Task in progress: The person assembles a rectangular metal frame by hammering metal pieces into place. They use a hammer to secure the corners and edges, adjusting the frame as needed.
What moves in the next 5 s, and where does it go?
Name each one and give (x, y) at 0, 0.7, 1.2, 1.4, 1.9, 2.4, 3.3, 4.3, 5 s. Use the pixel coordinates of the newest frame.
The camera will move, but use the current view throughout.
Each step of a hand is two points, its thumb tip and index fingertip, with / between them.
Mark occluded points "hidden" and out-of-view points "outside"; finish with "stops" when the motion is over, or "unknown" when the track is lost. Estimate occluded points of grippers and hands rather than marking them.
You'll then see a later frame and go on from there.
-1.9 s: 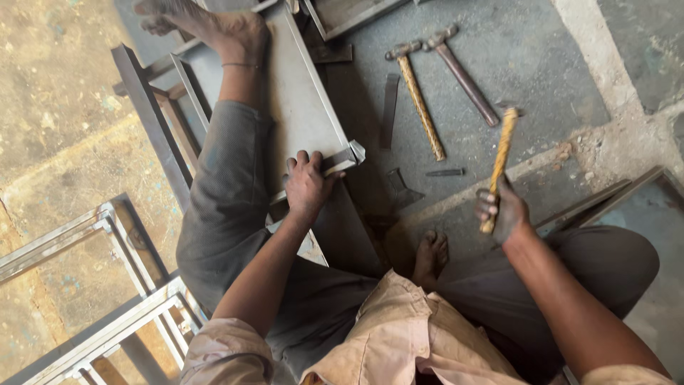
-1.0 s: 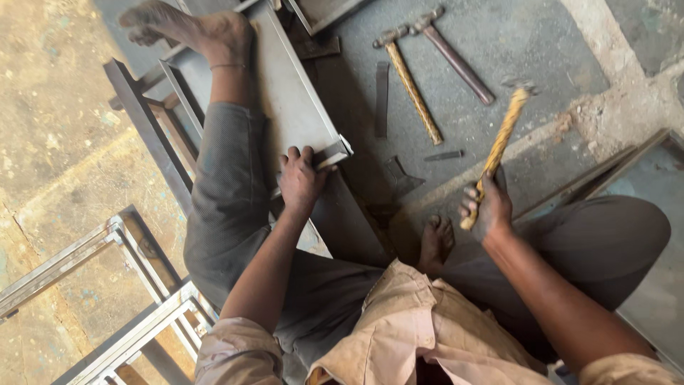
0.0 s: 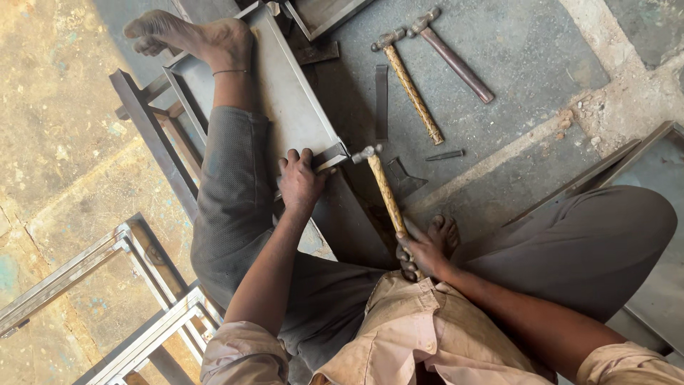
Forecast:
ball-peen hammer with yellow wooden handle: (388, 201) (484, 150) (417, 173) (404, 175) (398, 191) (410, 188) (449, 138) (422, 173) (394, 167)
left hand: (332, 172)/(309, 156) (329, 176)/(308, 162) (323, 175)/(307, 158) (318, 178)/(300, 161) (316, 157)/(292, 149) (304, 165)/(293, 150) (302, 140)/(298, 154) stops
right hand: (405, 224)/(401, 203) (446, 192)/(457, 174) (411, 207)/(414, 191) (402, 220)/(407, 195) (403, 226)/(404, 201) (411, 219)/(416, 194) (449, 174)/(449, 157) (416, 213)/(424, 188) (411, 210)/(411, 177)

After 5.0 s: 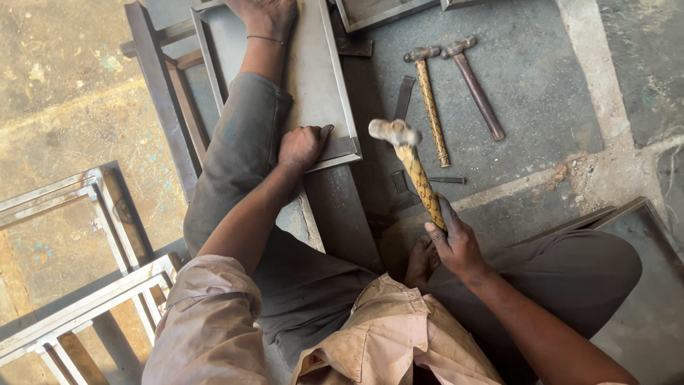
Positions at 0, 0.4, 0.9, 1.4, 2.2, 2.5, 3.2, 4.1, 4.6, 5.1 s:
ball-peen hammer with yellow wooden handle: (419, 180) (406, 181) (416, 184) (404, 171) (406, 182) (407, 186) (422, 181) (399, 206) (405, 196) (406, 176)
short flat dark metal bar: (336, 149) (331, 140) (343, 160) (337, 144) (340, 152) (341, 153) (345, 142) (340, 140) (347, 129) (339, 146)
left hand: (329, 128)/(319, 142) (330, 130)/(317, 141) (334, 125)/(322, 133) (334, 128)/(323, 138) (335, 123)/(323, 134) (336, 122)/(325, 132) (337, 117)/(324, 130) (340, 114)/(326, 127) (343, 110)/(329, 121) (340, 128)/(325, 133)
right hand: (422, 225)/(433, 194) (424, 220)/(433, 191) (437, 213)/(440, 182) (428, 211)/(436, 181) (435, 212)/(436, 181) (435, 218)/(436, 188) (413, 212)/(422, 188) (400, 236)/(402, 212) (401, 236)/(403, 214) (407, 222)/(425, 204)

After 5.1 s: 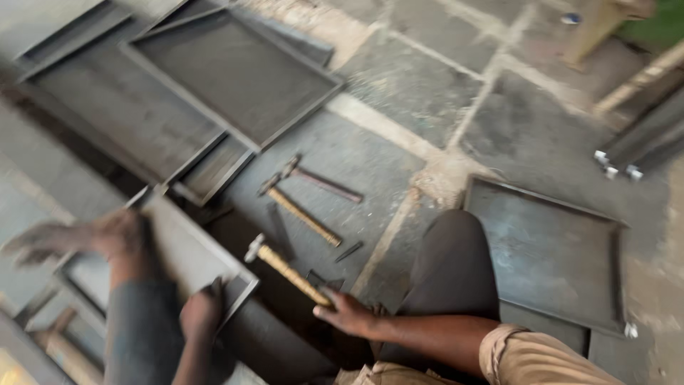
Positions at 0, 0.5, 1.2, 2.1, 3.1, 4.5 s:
ball-peen hammer with yellow wooden handle: (291, 275) (287, 265) (282, 250) (277, 252) (293, 222) (313, 216)
short flat dark metal bar: (232, 292) (236, 310) (268, 326) (187, 237) (188, 221) (192, 229)
left hand: (220, 279)/(215, 291) (225, 306)/(216, 310) (258, 323)/(246, 323) (174, 248)/(154, 264) (182, 240)/(172, 254) (180, 237)/(154, 259)
right hand: (316, 308)/(324, 283) (290, 373)/(292, 371) (302, 289)/(310, 293) (293, 277)/(297, 286) (286, 239)/(283, 249) (303, 228)/(302, 242)

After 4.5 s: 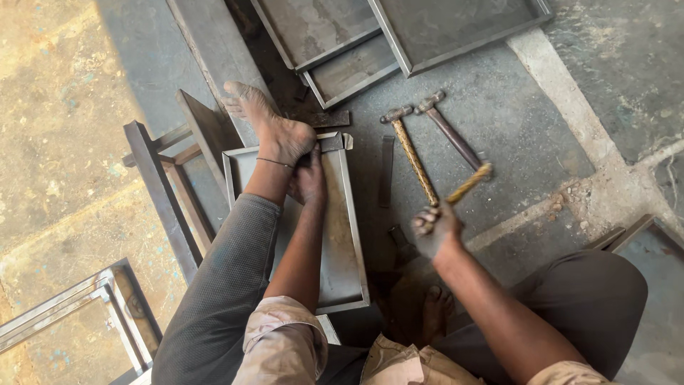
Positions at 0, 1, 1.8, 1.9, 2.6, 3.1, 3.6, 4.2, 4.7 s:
ball-peen hammer with yellow wooden handle: (460, 192) (315, 289) (444, 181) (458, 169) (426, 209) (387, 189) (395, 181) (483, 142) (446, 155)
short flat dark metal bar: (328, 144) (331, 150) (342, 149) (348, 148) (337, 140) (337, 132) (334, 126) (335, 128) (328, 132)
left hand: (316, 149)/(287, 158) (327, 149)/(315, 169) (346, 184)/(331, 195) (366, 161)/(349, 170) (263, 92)/(292, 86) (333, 129)/(308, 144) (325, 126)/(298, 142) (326, 136)/(299, 150) (324, 135)/(304, 153)
right hand: (439, 199)/(433, 214) (368, 308)/(371, 303) (496, 175)/(479, 185) (477, 220)/(461, 231) (433, 237)/(426, 248) (398, 190)/(395, 203) (400, 192)/(399, 204) (439, 172)/(430, 185) (415, 178)/(407, 191)

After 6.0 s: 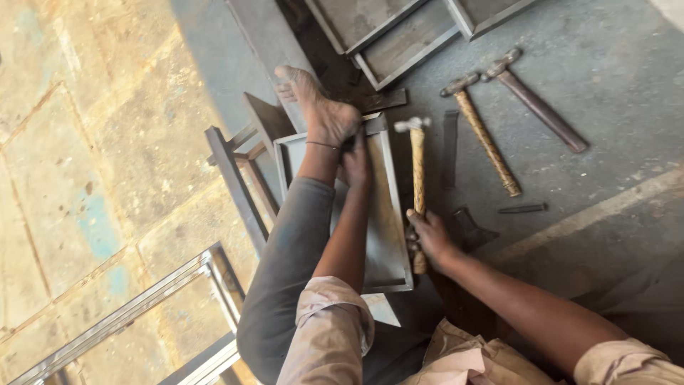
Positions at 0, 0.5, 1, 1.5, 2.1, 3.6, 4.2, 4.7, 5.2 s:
ball-peen hammer with yellow wooden handle: (418, 187) (432, 189) (473, 161) (404, 170) (412, 166) (452, 150) (456, 124) (545, 80) (579, 69)
short flat dark metal bar: (371, 127) (353, 133) (357, 127) (360, 125) (366, 117) (362, 106) (375, 106) (356, 127) (370, 127)
left hand: (353, 130)/(322, 137) (350, 130)/(338, 129) (353, 127)/(339, 131) (355, 120)/(332, 122) (359, 118)/(339, 128) (375, 88)/(341, 104) (375, 109)/(339, 127) (368, 140)/(339, 138) unknown
right hand: (415, 201)/(420, 211) (425, 199)/(425, 215) (437, 189)/(431, 205) (407, 176)/(409, 189) (407, 183)/(410, 195) (461, 196)/(467, 201) (458, 183)/(471, 188) (527, 145)/(521, 159) (537, 132)/(537, 134)

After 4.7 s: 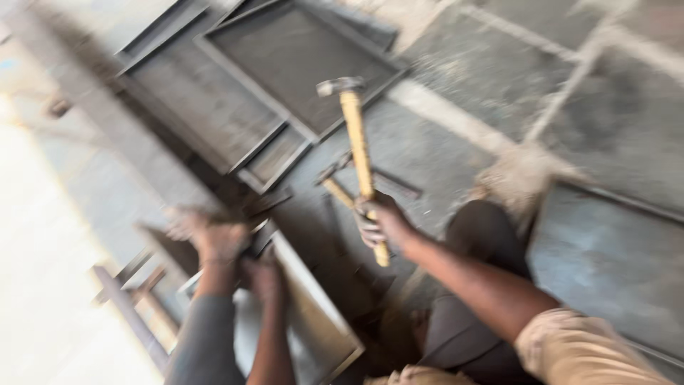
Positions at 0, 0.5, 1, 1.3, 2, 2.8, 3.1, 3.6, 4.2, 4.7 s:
ball-peen hammer with yellow wooden handle: (360, 160) (378, 152) (375, 161) (402, 159) (402, 172) (334, 236) (312, 256) (324, 245) (324, 239) (336, 242)
short flat dark metal bar: (260, 238) (270, 231) (283, 223) (280, 221) (286, 231) (268, 266) (269, 263) (271, 259) (274, 253) (290, 271)
right hand: (369, 200)/(372, 211) (375, 192)/(378, 195) (373, 204)/(380, 211) (379, 193)/(386, 208) (385, 199)/(389, 208) (325, 323)/(326, 327) (352, 256)/(354, 254) (345, 269)/(354, 266) (342, 266)/(356, 266) (341, 259)/(349, 260)

